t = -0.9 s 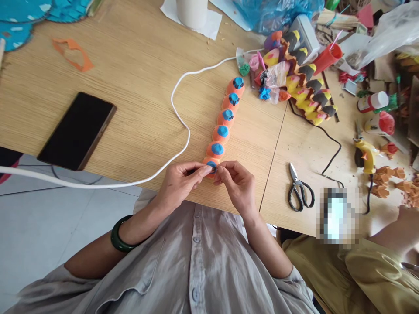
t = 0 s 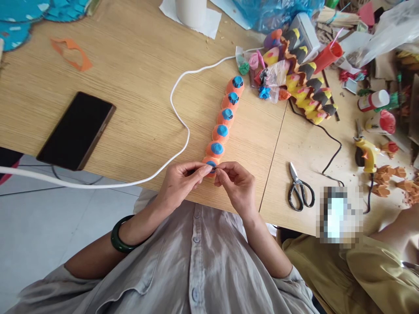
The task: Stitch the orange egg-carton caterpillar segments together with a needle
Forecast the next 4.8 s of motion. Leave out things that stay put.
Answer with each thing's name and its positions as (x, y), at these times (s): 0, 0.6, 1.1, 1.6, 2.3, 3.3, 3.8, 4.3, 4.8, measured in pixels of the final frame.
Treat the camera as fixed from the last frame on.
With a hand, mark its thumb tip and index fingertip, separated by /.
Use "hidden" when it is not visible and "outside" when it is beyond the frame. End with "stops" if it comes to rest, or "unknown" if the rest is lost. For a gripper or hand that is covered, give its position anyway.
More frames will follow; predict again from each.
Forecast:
small thin strip of black clay: (215, 167) (214, 168) (214, 167) (215, 166) (215, 167) (232, 131) (240, 126) (247, 122) (243, 120)
left hand: (213, 167)/(212, 173) (213, 167)/(212, 174) (213, 167)/(212, 173) (213, 165)/(211, 172) (213, 164)/(210, 171) (218, 126)/(220, 137) (227, 94)/(231, 105) (223, 102)/(226, 112) (224, 103)/(227, 112)
right hand: (215, 169)/(215, 169) (214, 169)/(213, 167) (215, 167)/(215, 168) (215, 166)/(217, 170) (213, 168)/(215, 169) (232, 132)/(232, 134) (254, 111)/(244, 125) (250, 116)/(243, 128) (247, 114)/(242, 129)

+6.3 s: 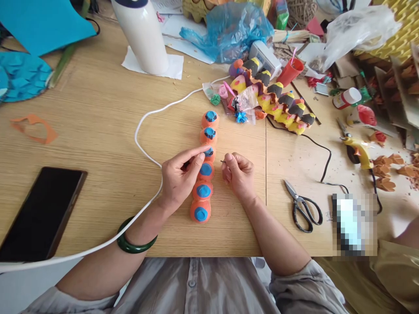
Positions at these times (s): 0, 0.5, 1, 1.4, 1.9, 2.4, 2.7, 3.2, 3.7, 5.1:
left hand: (204, 153)/(209, 147) (202, 154)/(209, 148) (202, 153)/(209, 149) (217, 165)/(220, 155) (217, 165)/(219, 165) (215, 160)/(217, 157) (212, 159)/(215, 158) (213, 160)/(218, 158) stops
right hand: (224, 154)/(223, 167) (222, 155)/(223, 167) (221, 155)/(221, 167) (219, 158)/(219, 169) (221, 157)/(220, 171) (220, 157)/(220, 166) (223, 154)/(217, 163) (217, 158)/(213, 168) stops

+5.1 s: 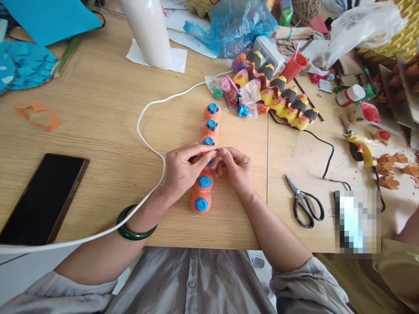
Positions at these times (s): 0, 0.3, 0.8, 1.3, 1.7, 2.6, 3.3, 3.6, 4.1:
left hand: (215, 152)/(219, 148) (217, 151)/(219, 145) (217, 152)/(217, 151) (216, 150)/(217, 149) (208, 140)/(215, 142) (184, 128)/(189, 123) (191, 139)/(196, 135) (191, 142)/(195, 135) (194, 144)/(202, 142)
right hand: (220, 147)/(215, 160) (222, 145)/(218, 158) (222, 146)/(217, 163) (221, 147)/(217, 159) (219, 147)/(218, 153) (219, 147)/(221, 159) (218, 152)/(221, 153) (224, 146)/(227, 153) (226, 140)/(231, 142)

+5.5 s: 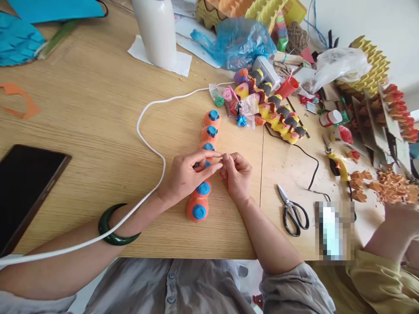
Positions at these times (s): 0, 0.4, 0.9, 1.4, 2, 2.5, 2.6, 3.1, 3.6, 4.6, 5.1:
left hand: (220, 164)/(222, 157) (216, 161)/(219, 159) (210, 152)/(212, 154) (198, 148)/(202, 132) (199, 136)/(198, 143) (193, 134)/(199, 133) (197, 136)/(199, 136) (193, 136)/(198, 140) (198, 137)/(198, 147) (202, 150)/(207, 148) (218, 164)/(219, 164)
right hand: (223, 153)/(223, 167) (219, 156)/(217, 166) (221, 155)/(221, 160) (225, 153)/(223, 156) (224, 152)/(222, 157) (224, 152)/(222, 157) (223, 152)/(222, 157) (228, 151)/(222, 159) (226, 151)/(224, 164) (227, 150)/(223, 167) (221, 156)/(220, 174)

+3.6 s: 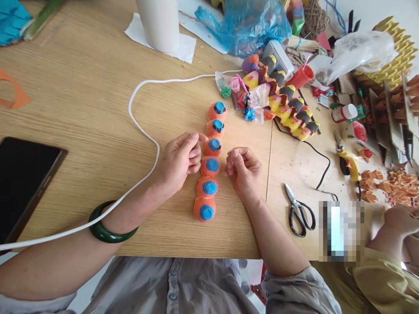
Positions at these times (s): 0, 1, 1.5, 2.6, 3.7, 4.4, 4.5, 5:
left hand: (204, 132)/(204, 143) (208, 146)/(213, 145) (225, 163)/(227, 163) (216, 145)/(221, 149) (224, 155)/(222, 156) (224, 152)/(222, 157) (224, 152)/(221, 155) (223, 153)/(226, 153)
right hand: (234, 149)/(231, 163) (235, 148)/(230, 166) (229, 154)/(227, 173) (229, 152)/(227, 160) (229, 154)/(223, 164) (229, 153)/(222, 163) (229, 153)/(221, 161) (225, 154)/(223, 163)

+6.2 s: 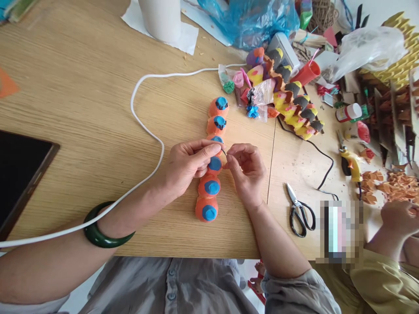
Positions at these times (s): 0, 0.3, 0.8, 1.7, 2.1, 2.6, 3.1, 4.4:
left hand: (223, 144)/(222, 151) (224, 149)/(224, 153) (227, 154)/(228, 157) (228, 155)/(226, 160) (223, 148)/(223, 157) (219, 144)/(219, 160) (222, 148)/(223, 160) (225, 154)/(225, 156)
right hand: (227, 156)/(231, 152) (226, 162)/(227, 156) (230, 158)/(229, 157) (226, 160)/(222, 159) (229, 159)/(227, 155) (228, 159)/(226, 156) (231, 153)/(224, 156) (227, 153)/(225, 162)

